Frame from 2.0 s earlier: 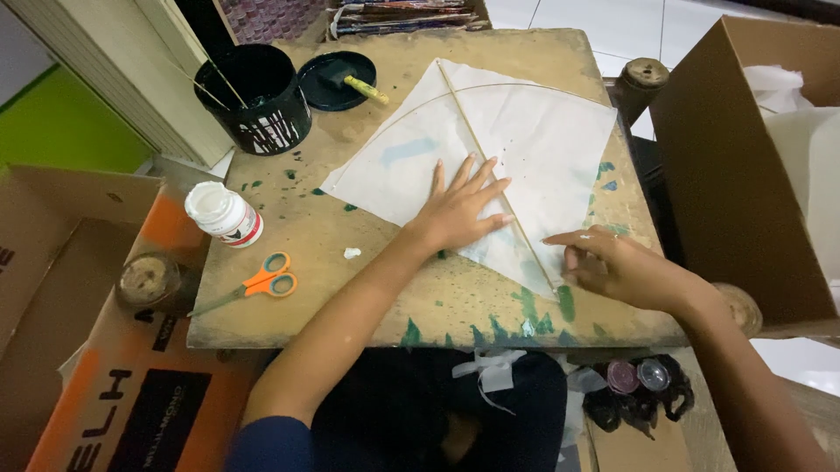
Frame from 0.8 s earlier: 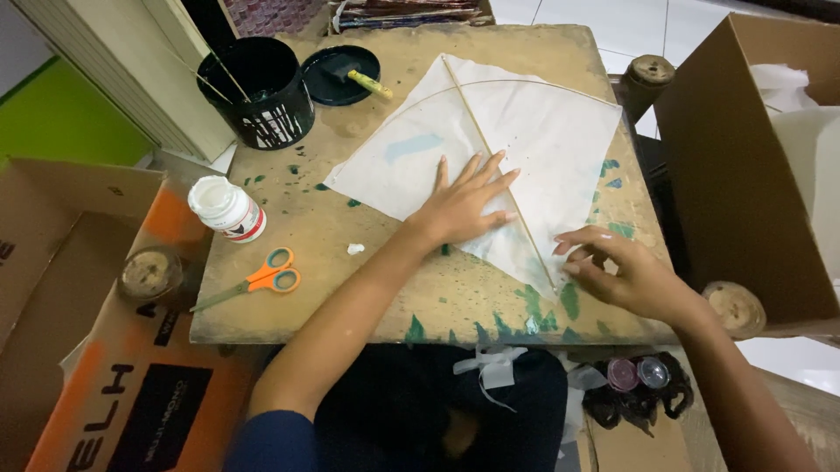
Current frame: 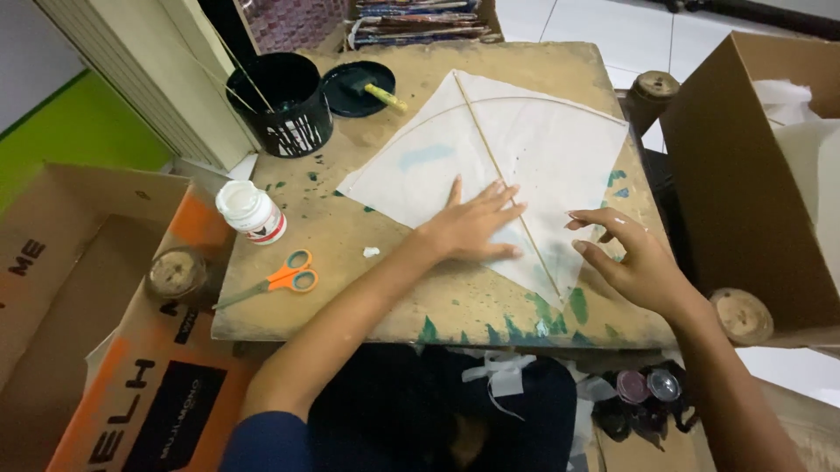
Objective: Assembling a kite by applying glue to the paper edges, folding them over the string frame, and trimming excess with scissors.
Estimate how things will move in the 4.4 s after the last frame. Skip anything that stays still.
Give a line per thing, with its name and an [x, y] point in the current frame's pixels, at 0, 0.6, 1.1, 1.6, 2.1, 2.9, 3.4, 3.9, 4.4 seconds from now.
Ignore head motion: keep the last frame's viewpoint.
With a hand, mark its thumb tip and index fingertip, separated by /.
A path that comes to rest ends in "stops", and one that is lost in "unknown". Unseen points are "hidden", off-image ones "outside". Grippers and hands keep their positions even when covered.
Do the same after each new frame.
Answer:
small white glue jar: [252, 214] [252, 214] [252, 214] [252, 214] [260, 194] [397, 165] [393, 179] stops
left hand: [519, 250]/[522, 205] [489, 274]/[514, 235] [438, 187]/[441, 139] [255, 171]/[247, 142] [265, 222]/[249, 176] [402, 193]/[395, 139] [398, 203]/[394, 154] stops
right hand: [580, 250]/[574, 218] [568, 244]/[559, 212] [527, 209]/[523, 167] [345, 187]/[321, 139] [277, 191]/[254, 163] [432, 205]/[417, 170] [427, 215]/[414, 183] [421, 211]/[409, 182] [422, 209]/[409, 181]

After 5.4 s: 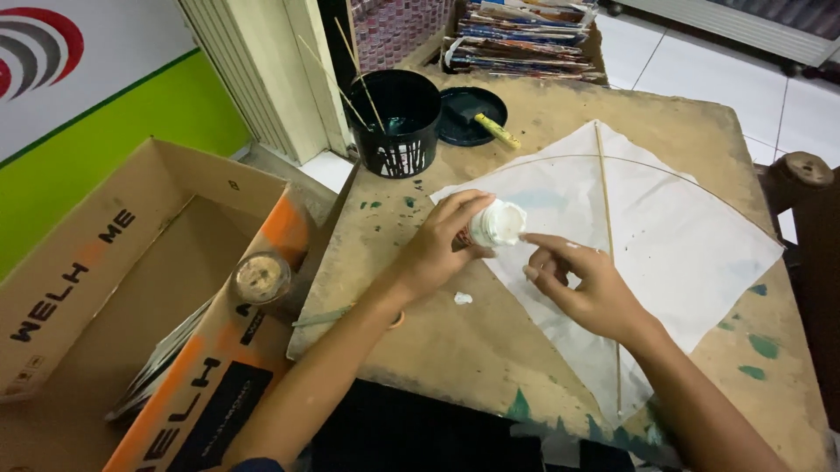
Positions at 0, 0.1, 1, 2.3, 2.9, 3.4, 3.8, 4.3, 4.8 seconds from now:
white paper kite with bamboo frame: [610, 246] [610, 246] [617, 258] [667, 260] [658, 248] [656, 248] [657, 249] [660, 242] [659, 241]
small white glue jar: [493, 224] [489, 220] [371, 219] stops
left hand: [496, 255]/[496, 198] [496, 250]/[488, 193] [533, 262]/[543, 231] [464, 277]/[474, 237] [466, 293]/[473, 246] [467, 291]/[466, 248] stops
right hand: [535, 275]/[523, 240] [535, 273]/[528, 232] [550, 301]/[544, 257] [511, 295]/[502, 254] [494, 287]/[480, 245] [486, 288]/[476, 242] [490, 291]/[481, 240] [497, 289]/[483, 244] [496, 292]/[488, 256]

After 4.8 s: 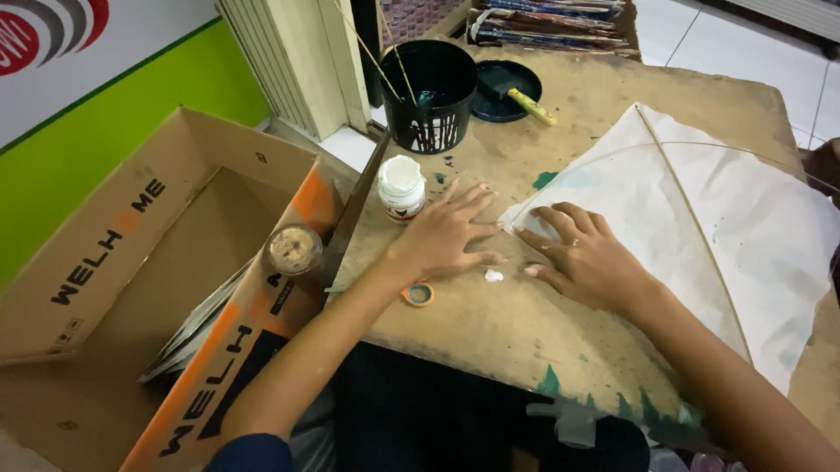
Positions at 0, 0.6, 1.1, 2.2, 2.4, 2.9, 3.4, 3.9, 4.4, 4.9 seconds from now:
small white glue jar: [402, 187] [402, 187] [402, 187] [402, 187] [402, 187] [402, 187] [402, 187] [409, 177] [428, 178] [586, 202]
left hand: [502, 265]/[499, 228] [500, 268]/[497, 230] [501, 266]/[497, 229] [509, 259]/[496, 230] [509, 260]/[494, 228] [513, 255]/[503, 219] [457, 208]/[456, 174] [410, 204]/[395, 149] [443, 205]/[431, 153] [578, 238]/[588, 172]
right hand: [528, 269]/[519, 234] [515, 270]/[510, 227] [540, 280]/[528, 233] [544, 289]/[535, 243] [565, 301]/[554, 260] [568, 289]/[559, 235] [499, 227]/[496, 176] [436, 206]/[422, 161] [476, 210]/[468, 165] [621, 240]/[627, 194]

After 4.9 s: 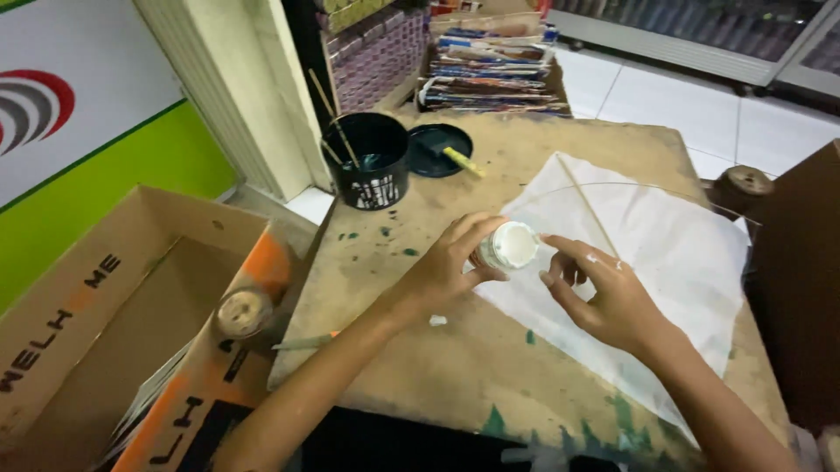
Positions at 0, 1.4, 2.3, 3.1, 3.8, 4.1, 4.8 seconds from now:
small white glue jar: [507, 248] [521, 272] [505, 267] [415, 242] stops
left hand: [509, 280]/[510, 219] [506, 294]/[523, 261] [494, 299]/[503, 245] [505, 306]/[520, 274] [473, 319]/[468, 260] [474, 322]/[466, 264] [482, 315]/[469, 261]
right hand: [549, 278]/[546, 237] [536, 319]/[526, 290] [555, 305]/[533, 269] [546, 315]/[530, 277] [517, 338]/[503, 295] [518, 342]/[504, 299] [514, 346]/[502, 297]

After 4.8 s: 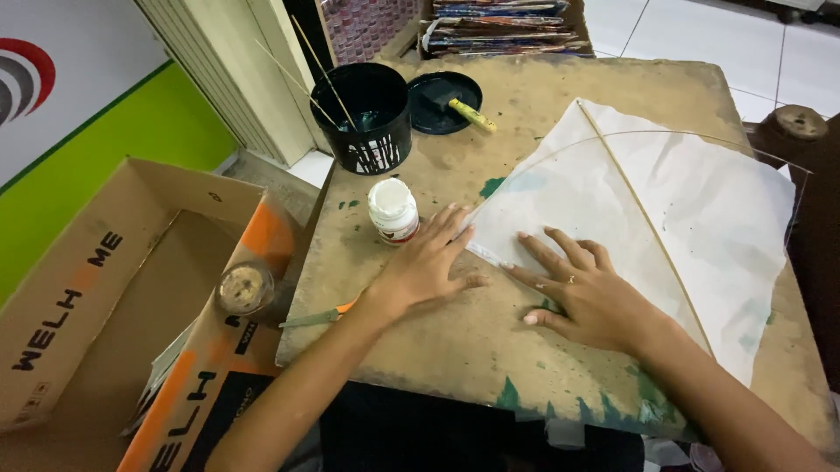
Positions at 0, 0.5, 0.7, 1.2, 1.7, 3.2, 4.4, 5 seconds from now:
white paper kite with bamboo frame: [647, 219] [645, 220] [645, 220] [635, 214] [644, 231] [644, 233] [620, 221] [620, 221]
small white glue jar: [394, 211] [394, 211] [394, 211] [394, 211] [394, 211] [394, 211] [307, 206] [337, 195]
left hand: [487, 286]/[473, 228] [487, 288]/[471, 228] [488, 285]/[473, 228] [483, 273]/[466, 223] [478, 271]/[478, 218] [515, 309]/[533, 256] [369, 225]/[360, 187] [389, 235]/[376, 173]
right hand: [522, 318]/[509, 267] [525, 323]/[510, 265] [525, 319]/[512, 267] [583, 348]/[567, 298] [572, 335]/[561, 275] [585, 358]/[567, 313] [391, 228]/[383, 188] [428, 212]/[413, 181]

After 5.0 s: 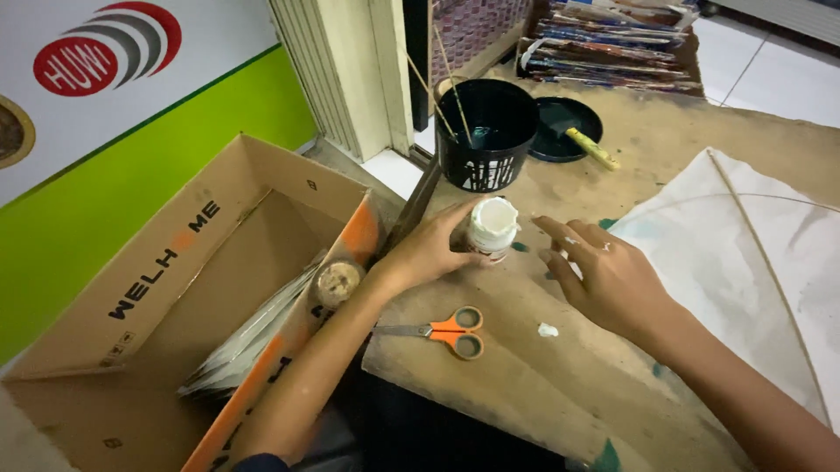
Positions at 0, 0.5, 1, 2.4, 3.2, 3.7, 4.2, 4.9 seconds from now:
white paper kite with bamboo frame: [748, 269] [748, 269] [748, 269] [748, 269] [748, 269] [724, 317] [745, 324] [745, 324]
small white glue jar: [491, 229] [618, 271] [599, 298] [601, 297] [514, 254] [508, 252] [500, 252] [488, 254]
left hand: [495, 266]/[486, 200] [606, 306]/[632, 243] [583, 320]/[615, 277] [574, 316]/[617, 274] [518, 287]/[503, 208] [522, 283]/[500, 206] [514, 285]/[494, 210] [623, 318]/[639, 289]
right hand: [549, 252]/[538, 219] [673, 313]/[666, 274] [644, 362]/[625, 321] [634, 366]/[620, 323] [571, 308]/[570, 248] [586, 301]/[590, 253] [562, 312]/[560, 256] [710, 363]/[734, 307]

